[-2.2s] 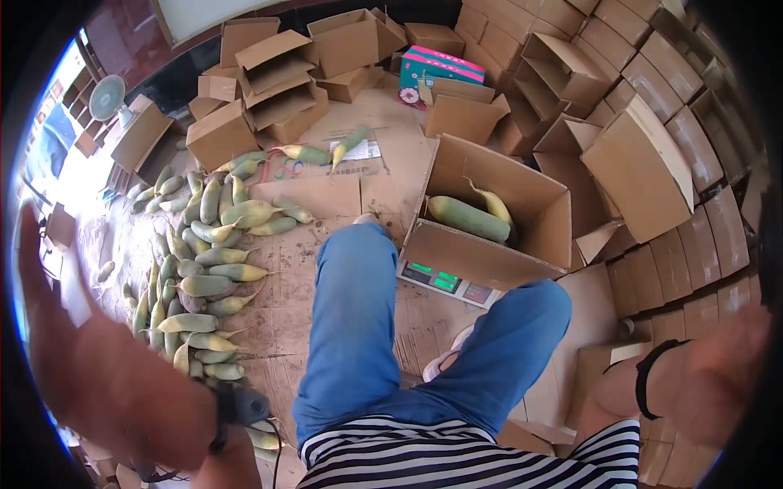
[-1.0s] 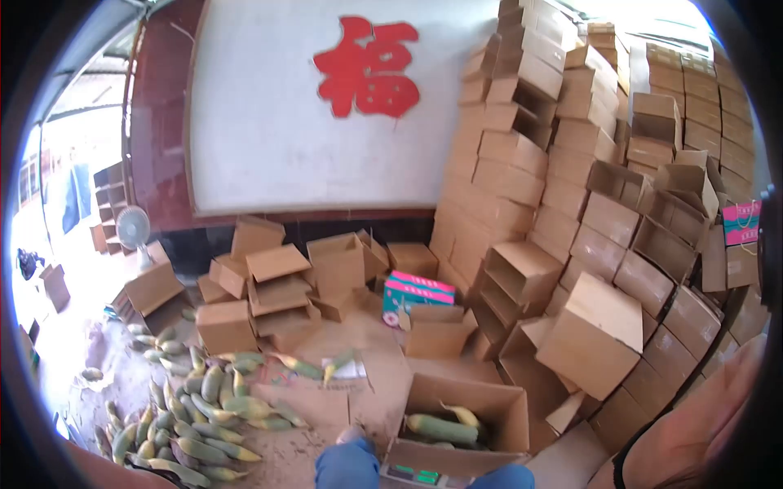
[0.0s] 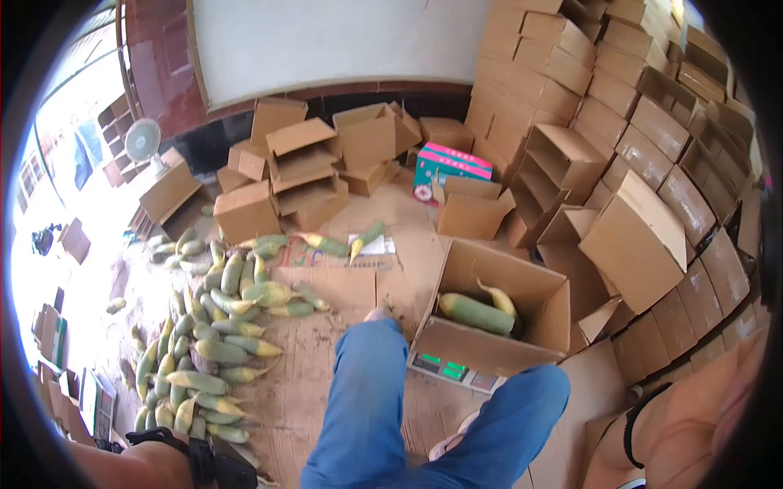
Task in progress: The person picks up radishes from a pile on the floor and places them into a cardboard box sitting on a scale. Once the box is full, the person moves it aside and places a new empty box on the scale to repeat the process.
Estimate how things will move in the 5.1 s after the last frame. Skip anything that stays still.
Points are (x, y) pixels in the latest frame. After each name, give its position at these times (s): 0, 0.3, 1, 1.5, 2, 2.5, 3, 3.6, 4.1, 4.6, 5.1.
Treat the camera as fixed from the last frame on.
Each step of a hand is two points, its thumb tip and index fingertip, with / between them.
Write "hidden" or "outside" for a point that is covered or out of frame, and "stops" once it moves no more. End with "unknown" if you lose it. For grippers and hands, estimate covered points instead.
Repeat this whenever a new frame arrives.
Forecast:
green radish with a thin pale root: hidden hidden hidden hidden (233, 418) (359, 337) (515, 286) (486, 331) stops

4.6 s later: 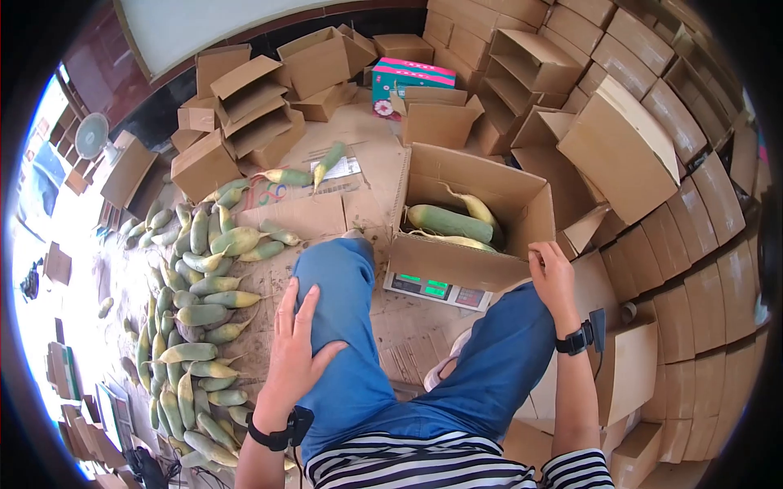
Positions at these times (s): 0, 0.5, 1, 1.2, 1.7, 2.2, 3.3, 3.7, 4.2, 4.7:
long grey-green radish: (210, 449) (210, 449) (210, 449) (206, 445) (210, 445) (217, 441) (262, 385) stops
plump green and yellow radish: (217, 432) (217, 432) (217, 432) (217, 432) (217, 432) (217, 432) (217, 432) (227, 423) (204, 408) (259, 287)
left hand: (342, 345)/(313, 288) (292, 358)/(270, 331) (246, 446)/(230, 442) (235, 450)/(220, 449) (225, 442)/(232, 452) (213, 439)/(226, 437) (251, 449)/(246, 454) (249, 445)/(247, 448) (215, 410)/(215, 410) (215, 369)/(204, 349)
right hand: (534, 255)/(534, 248) (534, 251)/(533, 245) (573, 251)/(572, 244) (574, 254)/(575, 246) (567, 257)/(566, 267) (563, 262)/(554, 263) (559, 265)/(552, 271) (558, 264)/(551, 266) (558, 264)/(555, 260) (427, 317)/(426, 263)

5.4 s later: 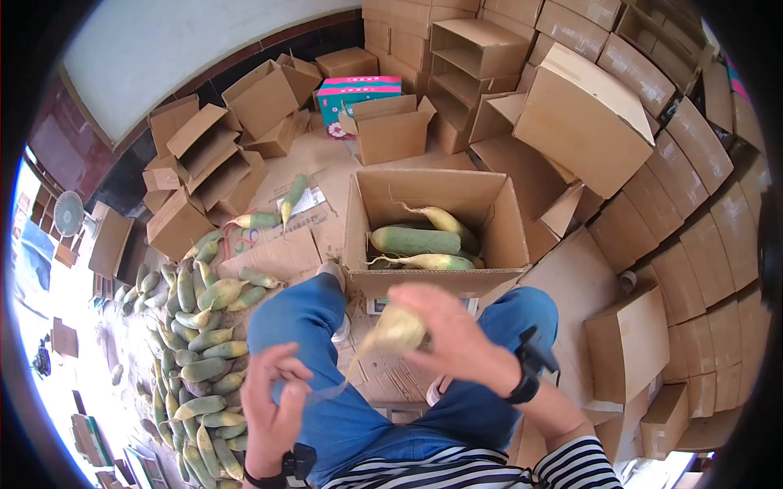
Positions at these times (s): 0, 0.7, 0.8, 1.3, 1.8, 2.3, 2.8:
plump green and yellow radish: (399, 329) (468, 228) stops
open cardboard box of radishes: (538, 448) (538, 448) (538, 448) (538, 448) (538, 448) (574, 452) (579, 464)
left hand: (309, 384)/(296, 350) (297, 340)/(291, 324) (297, 340)/(293, 325) (300, 338)/(301, 325) (297, 328)/(299, 317) (308, 326)/(310, 315) (366, 297)/(364, 267)
right hand: (397, 351)/(392, 293) (471, 227)/(473, 212) (494, 237)/(493, 219) (551, 345)/(553, 333) (491, 423)/(495, 417) (528, 428)/(536, 419) (543, 439)/(550, 436)

